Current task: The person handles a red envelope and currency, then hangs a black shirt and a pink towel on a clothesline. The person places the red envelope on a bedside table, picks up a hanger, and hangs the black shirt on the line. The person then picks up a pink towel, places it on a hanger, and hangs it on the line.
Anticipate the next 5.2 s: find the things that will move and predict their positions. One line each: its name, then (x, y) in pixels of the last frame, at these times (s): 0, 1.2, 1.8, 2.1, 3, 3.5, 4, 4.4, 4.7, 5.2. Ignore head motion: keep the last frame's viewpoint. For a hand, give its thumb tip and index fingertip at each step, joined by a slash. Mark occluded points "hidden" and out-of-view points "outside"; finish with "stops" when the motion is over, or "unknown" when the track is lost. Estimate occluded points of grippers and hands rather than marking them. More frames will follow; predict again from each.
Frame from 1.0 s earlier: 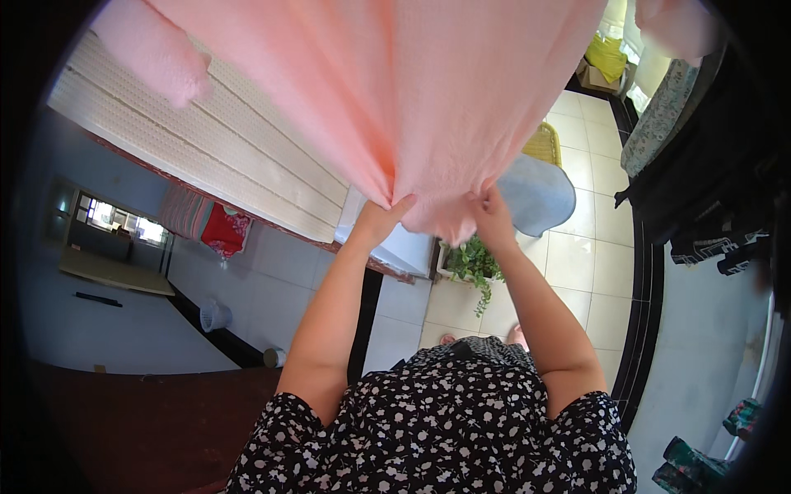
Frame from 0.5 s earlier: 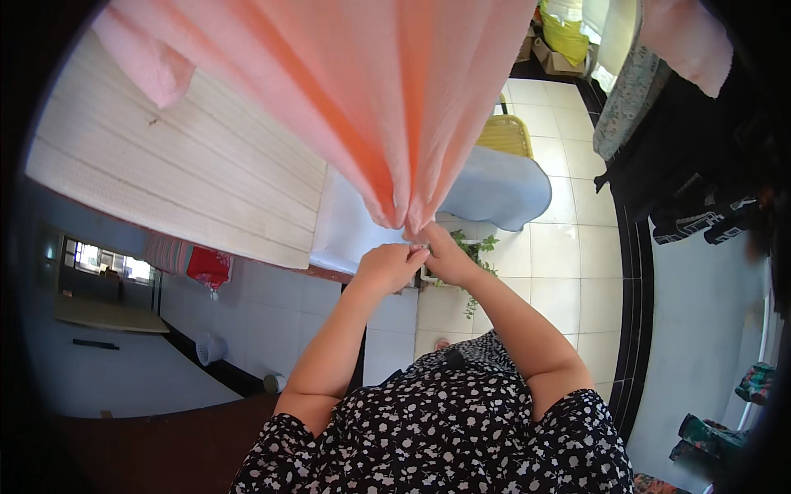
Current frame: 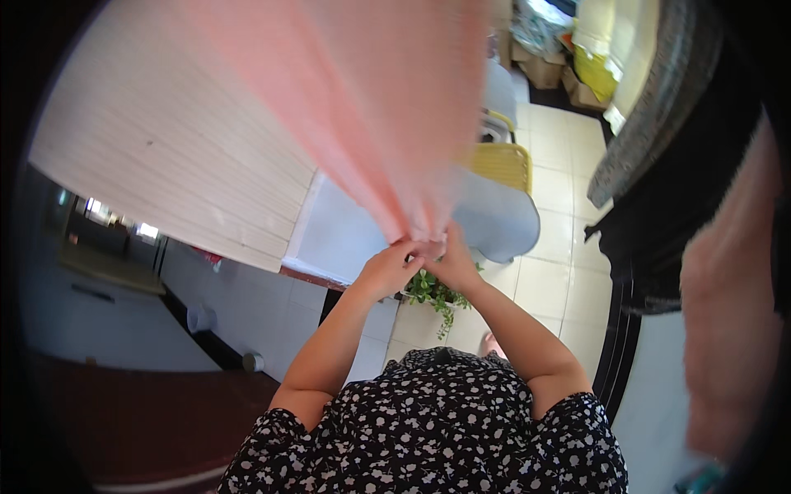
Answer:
pink towel: (371, 99) (472, 136) (472, 136) (472, 136) hidden hidden hidden hidden hidden hidden
small black cloth: hidden hidden hidden hidden (287, 183) (287, 183) (275, 182) (252, 172) (247, 168) (236, 158)
left hand: (419, 261)/(415, 248) (368, 292)/(366, 292) (354, 329)/(353, 323) (328, 300)/(327, 303) (236, 255)/(238, 254) (247, 205)/(248, 200) (254, 187)/(257, 189) (252, 167)/(256, 168) (244, 159)/(247, 161) (230, 151)/(242, 155)
right hand: (419, 256)/(436, 218) (454, 277)/(466, 262) (379, 301)/(368, 297) (338, 279)/(326, 271) (272, 220)/(274, 217) (282, 195)/(282, 191) (274, 183)/(276, 179) (247, 168)/(253, 161) (248, 156)/(254, 158) (235, 151)/(237, 146)

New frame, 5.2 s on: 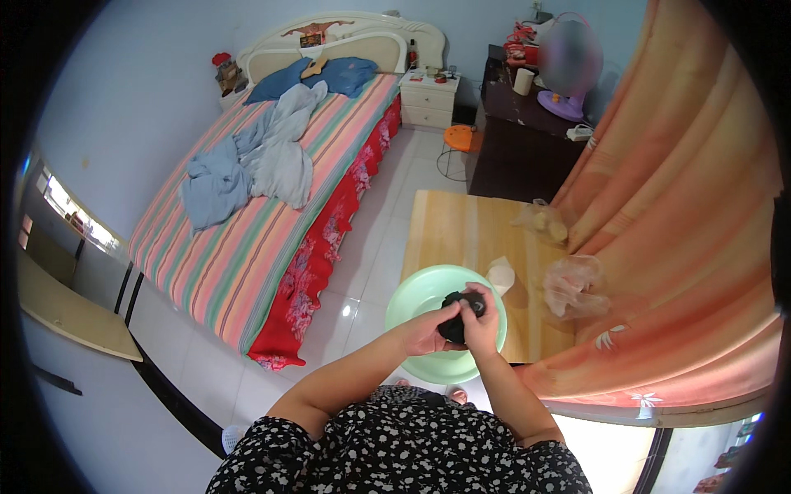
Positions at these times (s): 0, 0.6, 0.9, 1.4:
small black cloth: (459, 316) (482, 306) (475, 301) (464, 290)
left hand: (455, 304)/(471, 309) (489, 330)/(483, 321) (476, 325)/(458, 315) (446, 277)/(445, 280)
right hand: (461, 302)/(467, 287) (491, 276)/(480, 281) (481, 271)/(475, 280) (508, 278)/(491, 276)

